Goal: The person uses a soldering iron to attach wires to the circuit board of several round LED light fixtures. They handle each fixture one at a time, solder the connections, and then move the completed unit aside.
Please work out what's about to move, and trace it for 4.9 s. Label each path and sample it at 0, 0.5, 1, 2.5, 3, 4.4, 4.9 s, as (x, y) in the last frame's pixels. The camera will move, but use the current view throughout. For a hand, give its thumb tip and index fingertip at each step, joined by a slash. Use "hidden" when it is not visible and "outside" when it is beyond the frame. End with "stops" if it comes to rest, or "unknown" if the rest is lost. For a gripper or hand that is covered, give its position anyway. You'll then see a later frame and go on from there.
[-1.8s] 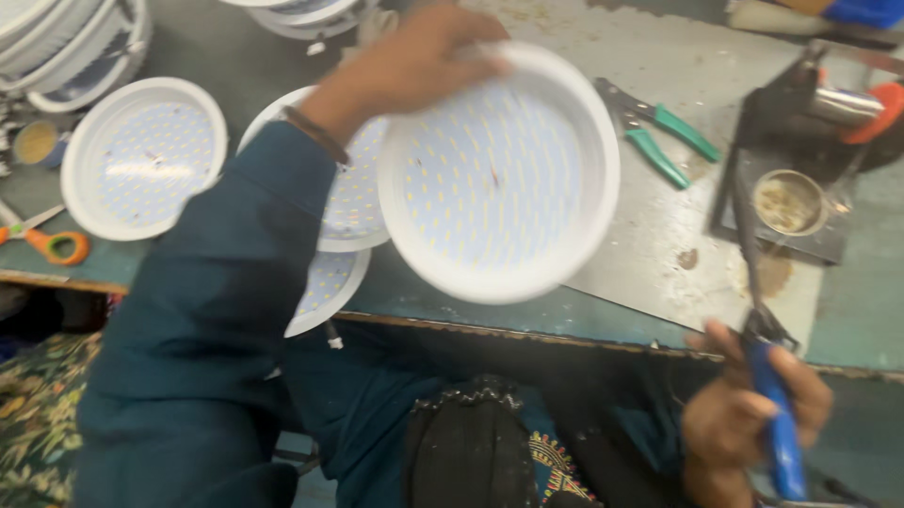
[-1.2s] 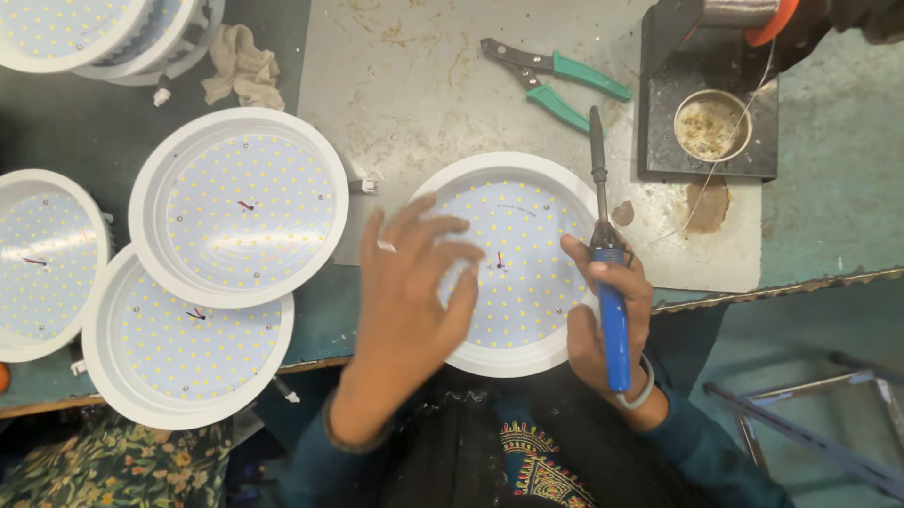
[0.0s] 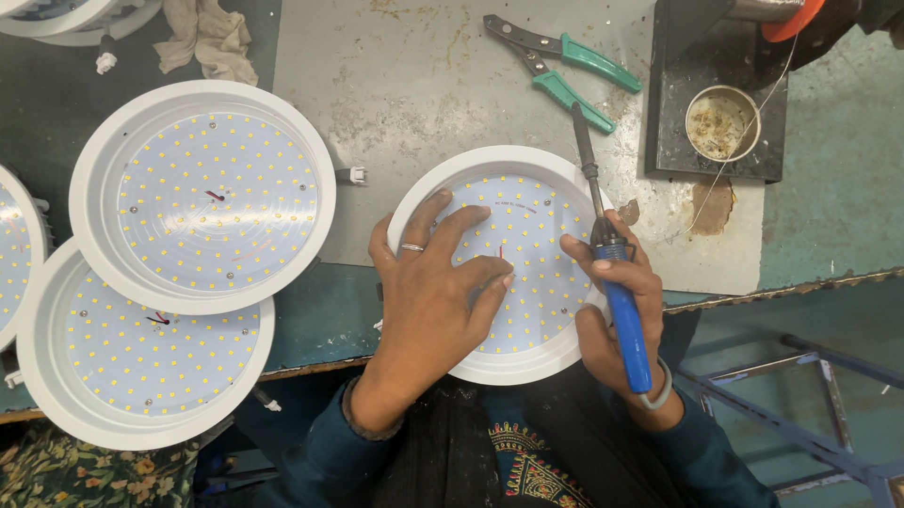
blue-handled soldering iron: (609, 248) (609, 245) (670, 265) (681, 333) (694, 331) (690, 328) (699, 326)
left hand: (504, 285)/(504, 277) (499, 281)/(488, 284) (497, 282)/(496, 278) (487, 283)/(485, 278) stops
right hand: (592, 301)/(601, 266) (595, 302)/(604, 263) (633, 313)/(667, 281) (718, 341)/(687, 321) (737, 339)/(704, 321) (726, 329)/(699, 316) (742, 334)/(707, 323)

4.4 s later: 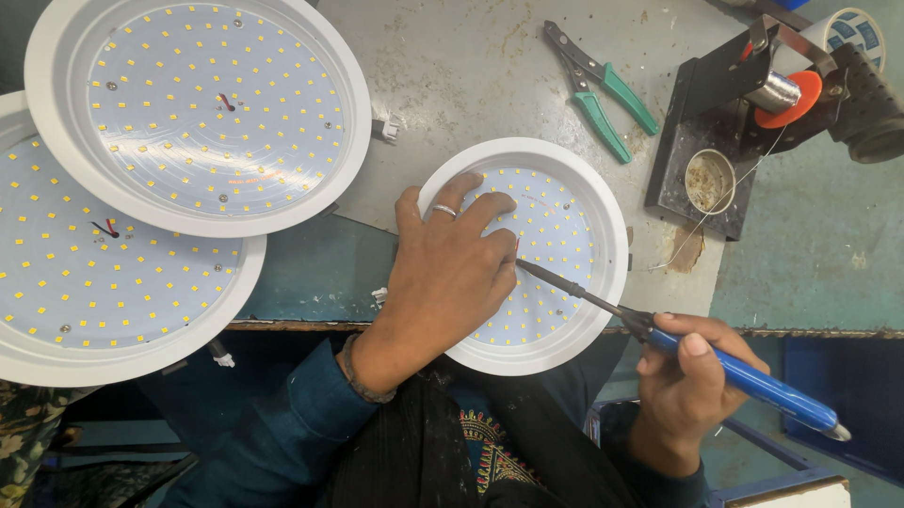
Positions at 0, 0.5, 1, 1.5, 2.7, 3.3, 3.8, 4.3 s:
blue-handled soldering iron: (664, 339) (672, 338) (706, 310) (764, 301) (612, 251) (606, 280) stops
round white LED light fixture: (517, 255) (516, 254) (520, 259) (535, 250) (514, 243) (514, 253) (523, 246) (524, 246)
left hand: (506, 262)/(503, 257) (507, 263)/(501, 258) (446, 325)/(403, 250) (465, 187)/(476, 88) (509, 260)/(510, 253) (510, 263)/(502, 252) (528, 264)/(524, 254) (527, 260)/(522, 251)
right hand: (698, 342)/(671, 331) (710, 348)/(676, 337) (757, 362)/(720, 321) (765, 379)/(771, 320) (575, 301)/(603, 276) (567, 326)/(601, 302) (567, 317)/(602, 293) (568, 314)/(602, 292)

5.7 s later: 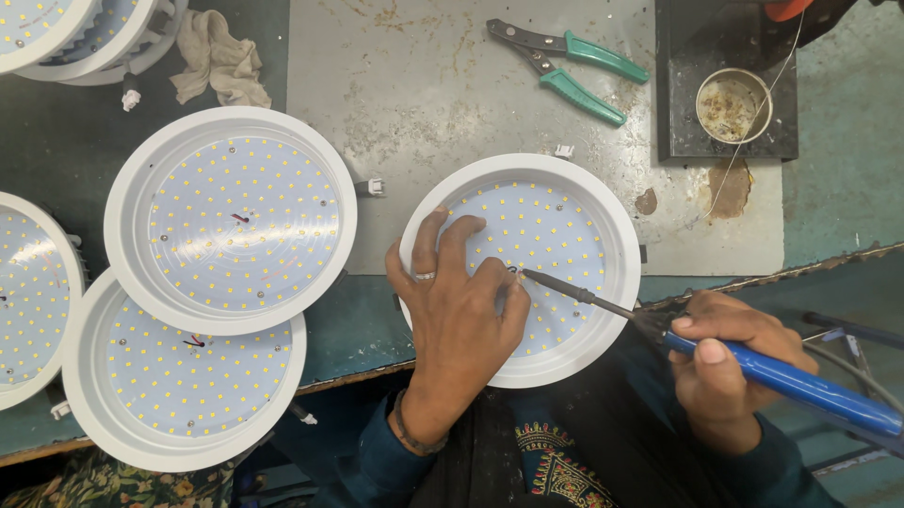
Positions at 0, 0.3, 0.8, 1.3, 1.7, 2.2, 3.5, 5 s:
blue-handled soldering iron: (684, 339) (695, 340) (671, 336) (685, 341) (675, 337) (672, 344) (675, 339) (786, 258)
left hand: (514, 283)/(501, 286) (511, 285)/(498, 291) (509, 287)/(495, 288) (509, 287)/(497, 287) (510, 286)/(499, 287) (512, 286)/(498, 285) (510, 287)/(498, 286) (129, 39)/(130, 46)
right hand: (708, 343)/(692, 322) (730, 343)/(709, 322) (695, 333)/(677, 313) (716, 343)/(694, 326) (702, 336)/(683, 316) (688, 341)/(673, 323) (703, 337)/(683, 314) (830, 297)/(799, 278)

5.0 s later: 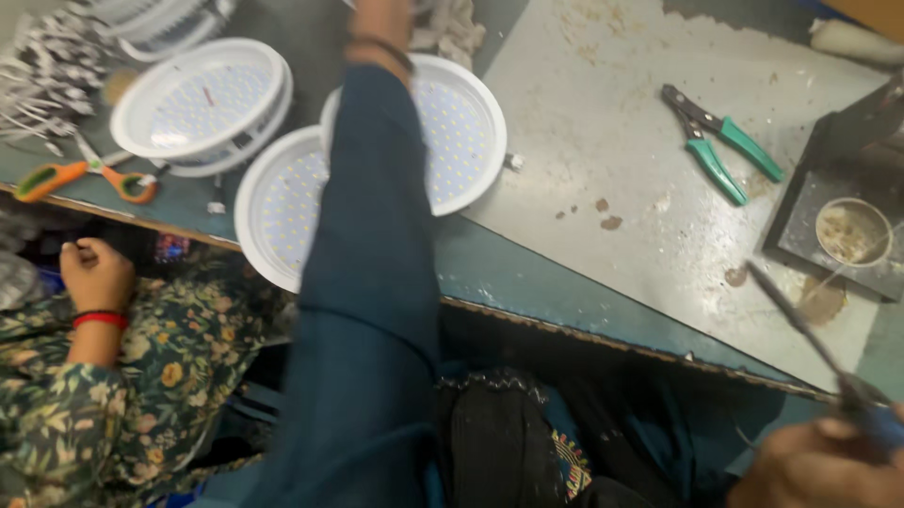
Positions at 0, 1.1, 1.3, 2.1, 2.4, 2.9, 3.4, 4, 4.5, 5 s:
blue-handled soldering iron: (856, 399) (712, 297) (713, 296) (739, 281) (739, 278) (732, 278) (731, 280) (732, 277) (802, 332) (843, 384)
round white LED light fixture: (424, 135) (614, 292) (619, 286) (617, 280) (615, 276) (606, 275) (603, 275) (600, 275) stops
left hand: outside (659, 195)/(666, 159) (579, 282)/(590, 263) (580, 283)/(579, 279) (584, 295)/(590, 287) (579, 290)/(587, 281) (580, 290)/(583, 284) (578, 289)/(571, 288) stops
right hand: (889, 447)/(858, 426) (655, 343)/(699, 304) (665, 340)/(708, 306) (676, 330)/(726, 290) (675, 328)/(726, 285) (672, 330)/(721, 284) (673, 331)/(717, 286) (674, 334)/(722, 285) (758, 364)/(808, 334) (862, 436)/(881, 385)

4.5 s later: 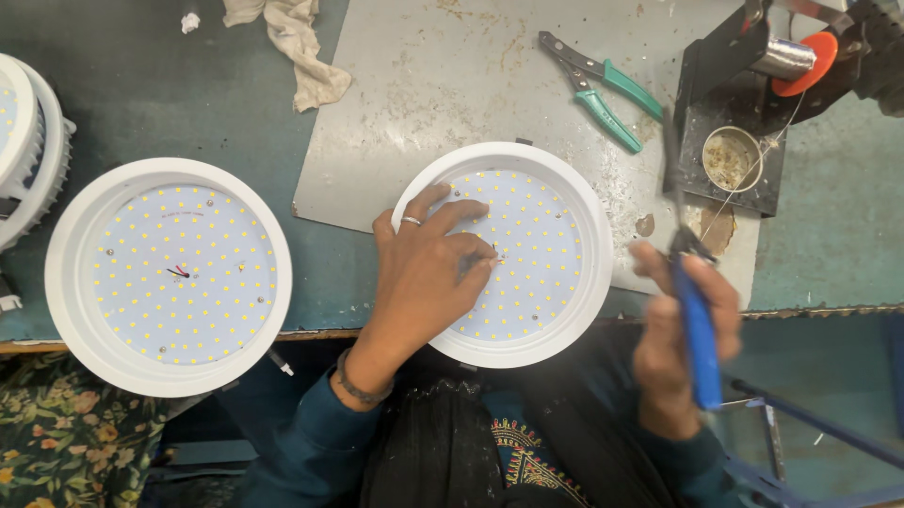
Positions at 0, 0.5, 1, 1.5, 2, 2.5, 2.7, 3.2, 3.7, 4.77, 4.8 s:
blue-handled soldering iron: (686, 261) (726, 298) (675, 310) (653, 307) (666, 307) (701, 280) (708, 271) (651, 259) (598, 236) stops
round white LED light fixture: (501, 254) (503, 259) (501, 259) (500, 258) (499, 261) (492, 267) (498, 274) (462, 262) (481, 262) stops
left hand: (486, 265)/(487, 263) (487, 271)/(486, 269) (492, 269)/(483, 270) (489, 268)/(481, 267) (490, 271)/(481, 270) (445, 287)/(425, 252) (458, 371)/(445, 328) (430, 177)/(440, 113) (466, 277)/(469, 270) (473, 271)/(471, 268) (472, 270)/(472, 268)
right hand: (659, 300)/(691, 261) (751, 340)/(753, 289) (687, 306)/(681, 300) (650, 294)/(649, 287) (667, 295)/(665, 288) (717, 291)/(717, 269) (726, 285)/(722, 261) (646, 305)/(658, 249) (575, 294)/(586, 246) stops

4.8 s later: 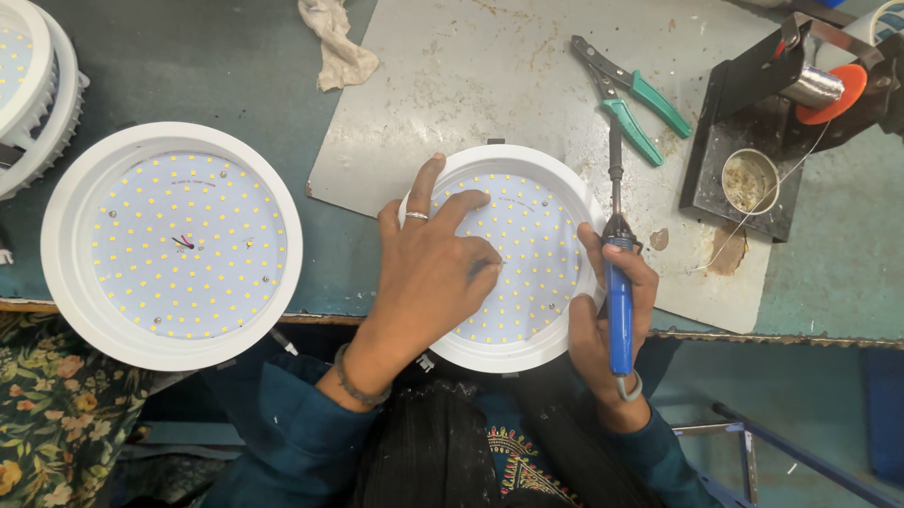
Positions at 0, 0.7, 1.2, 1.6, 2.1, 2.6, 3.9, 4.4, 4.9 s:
blue-handled soldering iron: (617, 246) (692, 292) (665, 331) (649, 330) (661, 330) (663, 329) (749, 296) (714, 303) (669, 269)
round white LED light fixture: (500, 258) (506, 258) (506, 261) (504, 262) (503, 262) (504, 263) hidden hidden outside
right hand: (585, 301)/(607, 255) (724, 341)/(729, 286) (678, 326)/(660, 315) (652, 317)/(642, 305) (673, 318)/(656, 312) (676, 320)/(656, 313) (802, 330)/(767, 304) (750, 324)/(722, 309) (704, 287)/(677, 278)

